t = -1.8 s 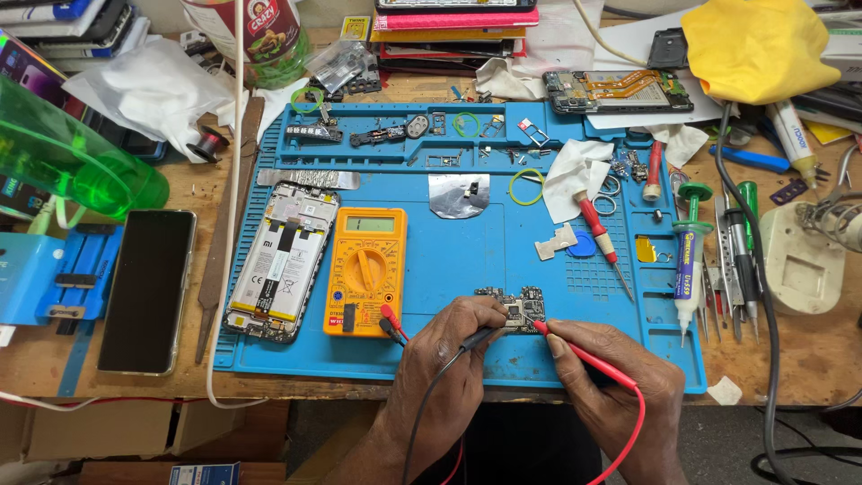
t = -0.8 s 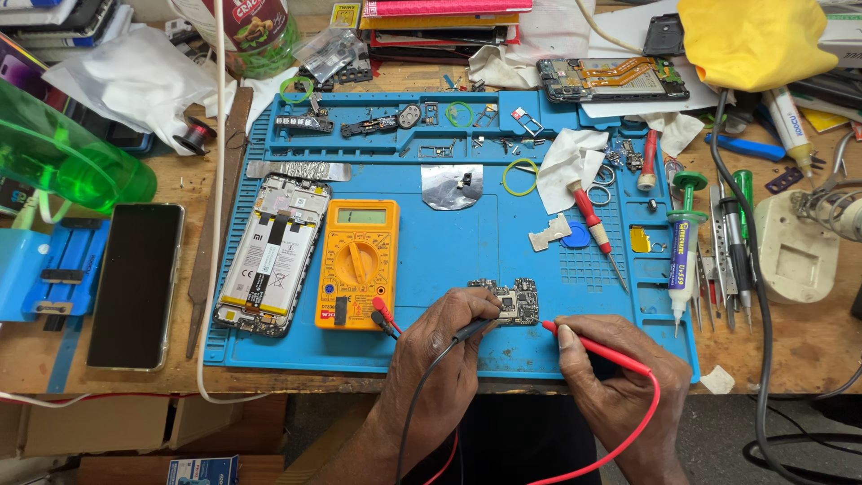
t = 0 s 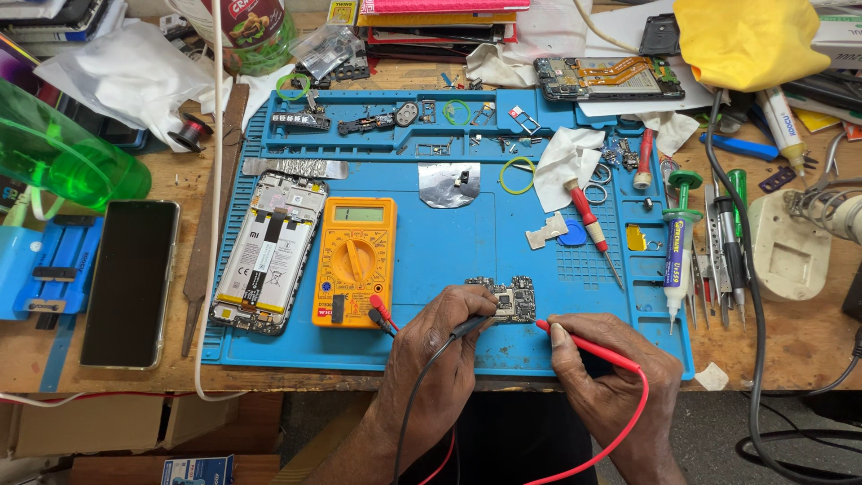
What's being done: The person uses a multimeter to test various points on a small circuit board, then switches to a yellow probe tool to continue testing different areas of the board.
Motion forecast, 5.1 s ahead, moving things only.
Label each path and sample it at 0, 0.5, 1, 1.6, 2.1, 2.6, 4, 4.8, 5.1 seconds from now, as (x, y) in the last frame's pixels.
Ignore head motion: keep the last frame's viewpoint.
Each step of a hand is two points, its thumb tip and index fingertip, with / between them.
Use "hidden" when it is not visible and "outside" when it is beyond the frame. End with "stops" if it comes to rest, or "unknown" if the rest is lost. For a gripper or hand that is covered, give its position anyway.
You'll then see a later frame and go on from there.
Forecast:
left hand: (486, 328)/(489, 309) (483, 326)/(485, 308) (485, 325)/(485, 310) (487, 322)/(486, 309) (485, 323)/(487, 308) (487, 324)/(486, 309) (475, 320)/(471, 308) (483, 319)/(482, 305) (484, 319)/(483, 304)

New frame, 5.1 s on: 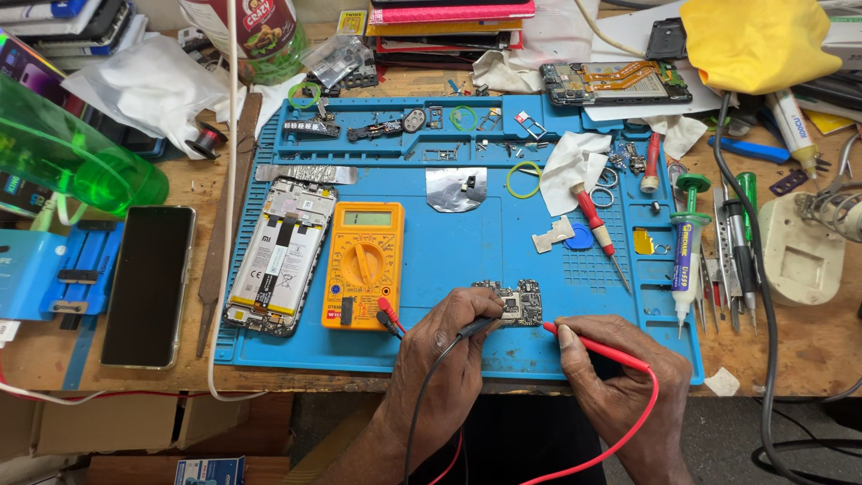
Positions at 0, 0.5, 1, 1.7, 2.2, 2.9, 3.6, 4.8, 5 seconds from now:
red multimeter probe: (595, 346) (593, 346) (595, 346) (591, 338) (590, 341) (578, 332) (559, 344) (540, 454) (440, 398)
black multimeter probe: (475, 327) (474, 327) (474, 327) (468, 324) (466, 326) (468, 317) (480, 325) (547, 422) (560, 441)
left hand: (495, 324)/(494, 309) (493, 324)/(492, 311) (491, 323)/(488, 307) (484, 319)/(479, 306) (483, 321)/(478, 308) (490, 314)/(478, 303) (472, 331)/(482, 307) (508, 440)/(542, 410) (432, 334)/(439, 316)
right hand: (565, 336)/(563, 324) (564, 336)/(564, 324) (570, 332)/(569, 320) (559, 328)/(564, 320) (557, 330)/(560, 319) (556, 321)/(558, 316) (559, 324)/(557, 315) (547, 480)/(532, 452) (601, 437)/(584, 390)

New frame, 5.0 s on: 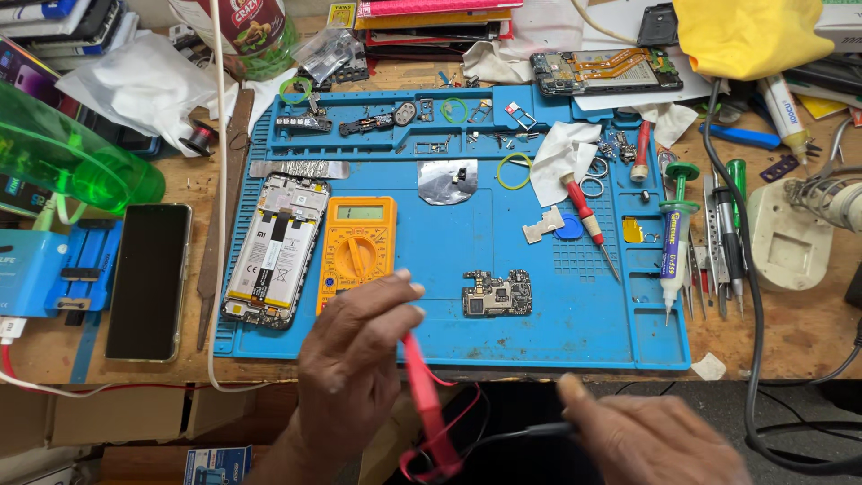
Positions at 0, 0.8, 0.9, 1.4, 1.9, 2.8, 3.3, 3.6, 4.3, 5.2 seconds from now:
red multimeter probe: (423, 391) (462, 307) stops
black multimeter probe: (545, 430) (617, 356) (615, 353) (604, 350) (603, 350) (586, 336) (583, 334) stops
left hand: (416, 328)/(423, 312) (488, 309)/(480, 295) (488, 310)/(481, 296) (490, 308)/(481, 295) (490, 309)/(484, 293) (492, 310)/(488, 294) (492, 309)/(487, 293) (491, 311)/(487, 293) (483, 310)/(479, 294) (486, 305)/(482, 287)
right hand: (586, 426)/(569, 381) (590, 337)/(593, 322) (586, 336)/(589, 323) (576, 335)/(581, 323) (573, 337)/(578, 322) (553, 330)/(558, 314) (552, 332)/(557, 317) (548, 328)/(553, 312) (558, 325)/(557, 315) (549, 332)/(552, 316)

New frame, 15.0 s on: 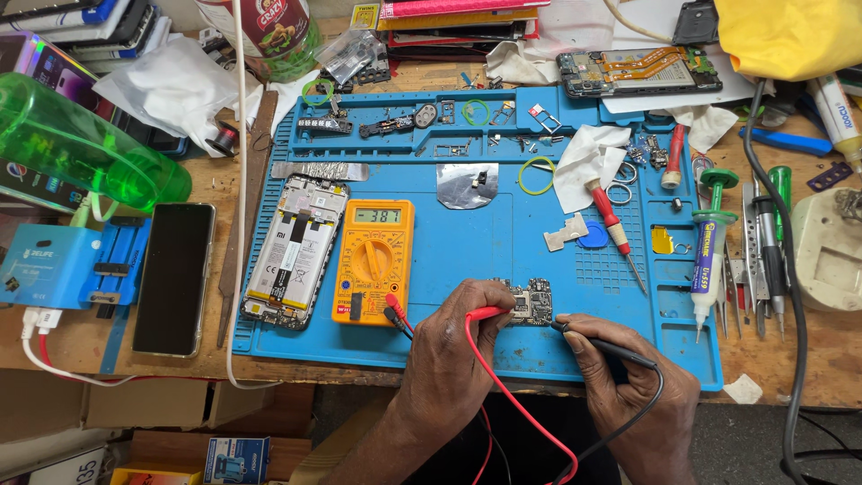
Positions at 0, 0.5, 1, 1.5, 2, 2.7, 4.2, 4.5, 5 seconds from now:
right hand: (572, 341)/(577, 325) (572, 341)/(578, 325) (572, 343)/(576, 324) (573, 341)/(578, 323) (574, 338)/(579, 320) (570, 337)/(576, 319) (581, 324)/(584, 313) (574, 328)/(580, 314) (575, 331)/(578, 315)

